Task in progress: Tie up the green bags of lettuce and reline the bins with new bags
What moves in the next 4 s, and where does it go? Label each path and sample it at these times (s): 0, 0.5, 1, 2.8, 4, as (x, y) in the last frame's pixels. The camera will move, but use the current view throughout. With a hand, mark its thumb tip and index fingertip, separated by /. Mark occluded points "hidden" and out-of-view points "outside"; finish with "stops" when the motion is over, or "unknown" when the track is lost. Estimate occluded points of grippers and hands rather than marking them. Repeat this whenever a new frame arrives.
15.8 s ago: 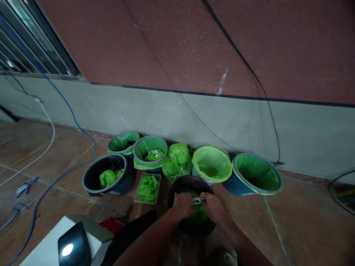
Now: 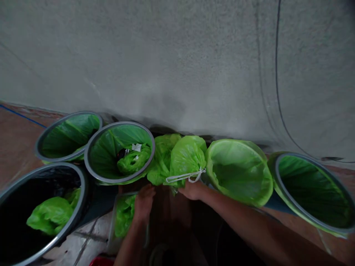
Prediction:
left hand: (156, 192)/(152, 188) (128, 173)/(124, 171) (131, 166)/(128, 167) (83, 152)/(83, 153) unknown

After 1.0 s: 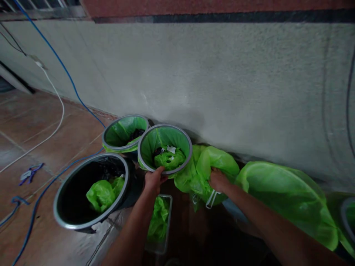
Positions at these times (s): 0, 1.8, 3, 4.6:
left hand: (165, 166)/(162, 167) (130, 147)/(129, 147) unknown
right hand: (211, 179)/(207, 172) (292, 264)/(279, 244) unknown

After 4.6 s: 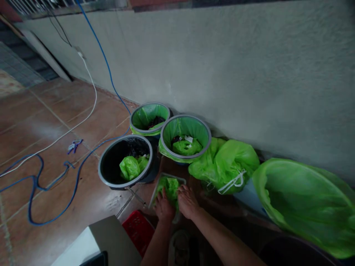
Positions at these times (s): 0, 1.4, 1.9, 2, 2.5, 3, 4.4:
left hand: (170, 202)/(163, 188) (170, 188)/(162, 184) (175, 186)/(175, 186) unknown

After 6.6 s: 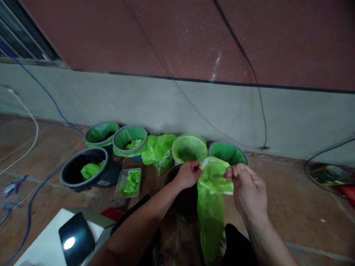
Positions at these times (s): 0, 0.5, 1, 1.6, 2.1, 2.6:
empty green bin liner: (212, 199) (216, 205) (216, 196) (220, 183) (209, 193) (213, 188)
left hand: (200, 172)/(203, 175) (210, 179)/(212, 185) (191, 164)/(194, 165) (179, 149)/(178, 151) (213, 178)/(212, 170) (187, 157)/(194, 150)
right hand: (238, 165)/(234, 177) (228, 175)/(220, 160) (241, 167)/(235, 164) (260, 166)/(253, 165) (216, 178)/(212, 168) (237, 165)/(232, 164)

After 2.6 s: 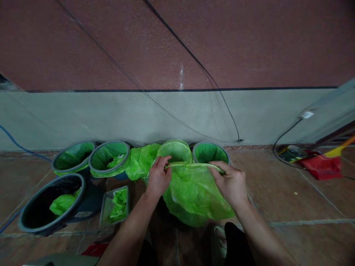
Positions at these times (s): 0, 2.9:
empty green bin liner: (195, 194) (191, 185)
left hand: (167, 168)/(173, 159) (144, 181)/(153, 181)
right hand: (211, 166)/(208, 166) (234, 187)/(224, 185)

